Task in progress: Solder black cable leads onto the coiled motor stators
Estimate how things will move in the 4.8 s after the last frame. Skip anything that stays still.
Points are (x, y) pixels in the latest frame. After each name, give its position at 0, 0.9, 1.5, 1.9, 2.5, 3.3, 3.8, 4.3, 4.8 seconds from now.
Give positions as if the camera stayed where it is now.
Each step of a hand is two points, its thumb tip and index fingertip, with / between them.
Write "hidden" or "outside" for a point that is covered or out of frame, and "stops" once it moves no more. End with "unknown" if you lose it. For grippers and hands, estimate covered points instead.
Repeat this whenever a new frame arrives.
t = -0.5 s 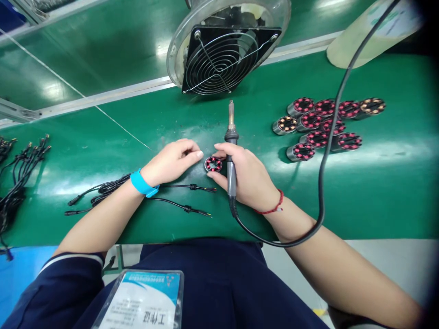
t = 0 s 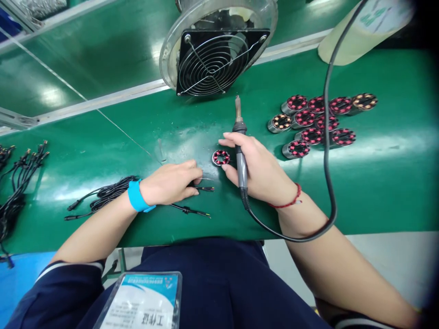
soldering iron: (241, 155) (254, 160) (255, 160) (252, 163) (239, 157) (267, 208) (268, 207) (269, 203) (253, 178)
bundled black cable: (117, 188) (120, 186) (123, 185) (121, 187) (116, 186) (122, 182) (126, 181) (126, 180) (122, 184)
left hand: (194, 190)/(195, 185) (209, 172)/(200, 170) (211, 166)/(203, 186) (217, 172)/(211, 178) (197, 161)/(197, 164) (194, 161)/(194, 164) stops
right hand: (225, 165)/(221, 137) (219, 165)/(234, 133) (219, 166)/(239, 135) (218, 172)/(235, 145) (221, 161)/(222, 136) (230, 190)/(240, 183) (231, 190)/(242, 182) (235, 189)/(244, 175) (223, 161)/(215, 145)

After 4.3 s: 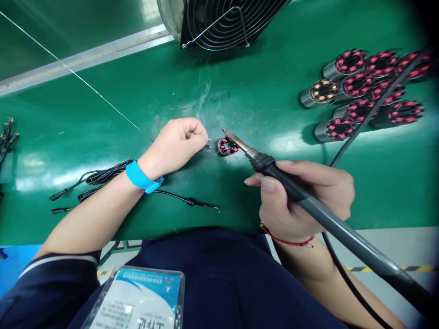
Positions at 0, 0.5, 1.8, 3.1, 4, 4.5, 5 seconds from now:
soldering iron: (310, 203) (289, 169) (251, 149) (249, 149) (325, 174) (306, 207) (303, 207)
bundled black cable: (108, 174) (105, 177) (99, 181) (99, 182) (102, 178) (107, 175) (110, 174)
silver solder wire: (141, 131) (139, 131) (139, 126) (150, 116) (148, 120) (154, 120) (156, 119)
left hand: (200, 142)/(201, 147) (199, 141)/(202, 145) (213, 139)/(207, 140) (205, 146)/(208, 154) (197, 142)/(201, 148) (201, 142)/(202, 147) (203, 139)/(203, 146)
right hand: (256, 182)/(273, 164) (242, 144)/(234, 121) (218, 147)/(221, 113) (221, 149)/(220, 119) (258, 149)/(261, 123) (246, 183)/(261, 170) (244, 183)/(258, 170)

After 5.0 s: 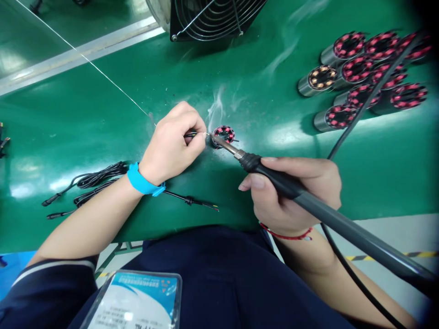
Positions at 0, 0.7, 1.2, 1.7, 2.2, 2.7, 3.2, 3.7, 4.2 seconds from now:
soldering iron: (305, 199) (300, 185) (235, 146) (238, 141) (245, 140) (240, 145) (241, 138) (315, 170) (322, 189)
red-coiled motor stator: (222, 137) (222, 137) (221, 137) (224, 137) (225, 137) (220, 136) (216, 131) (220, 128) (220, 128)
silver solder wire: (148, 116) (148, 113) (146, 112) (137, 118) (144, 110) (143, 115) (143, 115) (145, 117) (147, 118)
right hand: (242, 178)/(257, 164) (247, 165)/(259, 137) (217, 136)/(206, 110) (216, 140)/(209, 113) (214, 137)/(214, 105) (215, 146)/(205, 115) (216, 132)/(207, 109) (258, 153)/(258, 130) (258, 170)/(265, 156)

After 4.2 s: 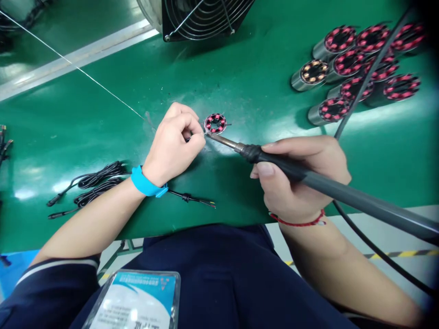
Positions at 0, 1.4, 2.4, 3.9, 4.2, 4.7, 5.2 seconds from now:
soldering iron: (312, 180) (230, 133) (223, 133) (245, 131) (237, 125) (288, 88) (257, 117)
red-coiled motor stator: (215, 124) (214, 127) (209, 132) (144, 67) stops
copper-coiled motor stator: (311, 74) (311, 74) (311, 74) (311, 74) (311, 74) (265, 94) (219, 114)
bundled black cable: (102, 175) (100, 177) (88, 179) (92, 174) stops
silver solder wire: (143, 118) (140, 117) (127, 134) (109, 108) (121, 114) (131, 121) (126, 123)
left hand: (195, 136)/(196, 141) (193, 136)/(196, 139) (199, 129)/(192, 135) (166, 99)/(167, 96) (194, 123)/(191, 126) (190, 134)/(190, 141) (189, 130)/(190, 135)
right hand: (252, 165)/(257, 151) (213, 131)/(195, 106) (216, 140)/(196, 111) (216, 127)/(212, 92) (206, 134)/(205, 94) (272, 83)/(267, 51) (243, 110)/(236, 79)

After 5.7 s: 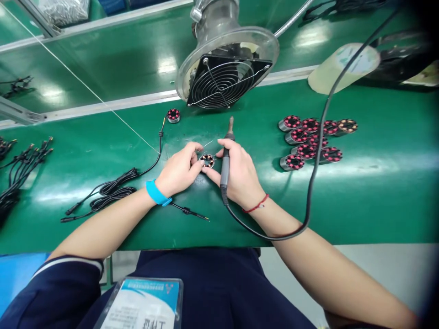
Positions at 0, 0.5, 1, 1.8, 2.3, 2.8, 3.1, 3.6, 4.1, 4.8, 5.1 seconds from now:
soldering iron: (226, 163) (234, 164) (226, 163) (227, 167) (226, 167) (222, 170) (223, 169) (229, 167) (237, 164) (246, 166) (248, 165)
copper-coiled motor stator: (207, 162) (204, 161) (209, 162) (214, 164) (214, 164) (211, 167) (212, 167) (217, 165) (223, 163) (222, 167) (222, 167)
bundled black cable: (110, 199) (110, 199) (110, 199) (110, 199) (110, 199) (110, 199) (110, 199) (110, 199) (112, 200) (151, 188) (151, 187)
silver solder wire: (158, 153) (164, 148) (166, 148) (159, 151) (162, 152) (158, 154) (155, 151) (156, 152) (146, 152) (160, 157) (160, 157)
left hand: (199, 162)/(202, 153) (191, 160)/(205, 154) (204, 166)/(200, 159) (198, 154)/(198, 157) (202, 165)/(200, 170) (202, 154)/(194, 164) (203, 163)/(201, 169) (207, 167)/(203, 173) (194, 215)/(196, 205) (212, 174)/(205, 175) (211, 172)/(201, 170)
right hand: (206, 165)/(217, 142) (219, 167)/(222, 141) (208, 171)/(212, 146) (213, 172)/(209, 149) (214, 171)/(210, 149) (214, 173)/(206, 153) (215, 175)/(206, 155) (219, 172)/(212, 151) (231, 174)/(219, 145) (219, 164)/(225, 142) (219, 163)/(228, 140)

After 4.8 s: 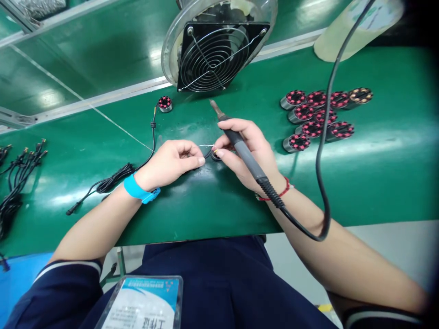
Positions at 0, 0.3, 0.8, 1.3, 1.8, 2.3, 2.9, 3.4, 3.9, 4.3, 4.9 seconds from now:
soldering iron: (244, 151) (245, 150) (245, 149) (253, 148) (246, 156) (286, 156) (278, 188) (277, 186) (272, 180) (268, 175) (238, 154)
bundled black cable: (144, 183) (145, 182) (116, 193) (116, 193) (115, 193) (113, 192) (131, 178) (134, 177) (134, 177) (131, 179) (127, 182)
silver solder wire: (152, 150) (151, 149) (150, 145) (158, 148) (145, 152) (150, 145) (158, 140) (159, 140) (159, 140) (158, 140) (156, 143)
left hand: (207, 163)/(200, 164) (207, 161)/(196, 160) (210, 152)/(201, 159) (205, 147)/(197, 166) (213, 163)/(208, 165) (196, 150)/(198, 154) (197, 146)/(200, 152) (199, 146)/(200, 152) stops
right hand: (214, 152)/(219, 127) (214, 150)/(222, 125) (214, 151)/(221, 126) (214, 150)/(227, 122) (212, 162)/(221, 135) (242, 146)/(240, 127) (237, 176)/(247, 164) (236, 177)/(247, 164) unknown

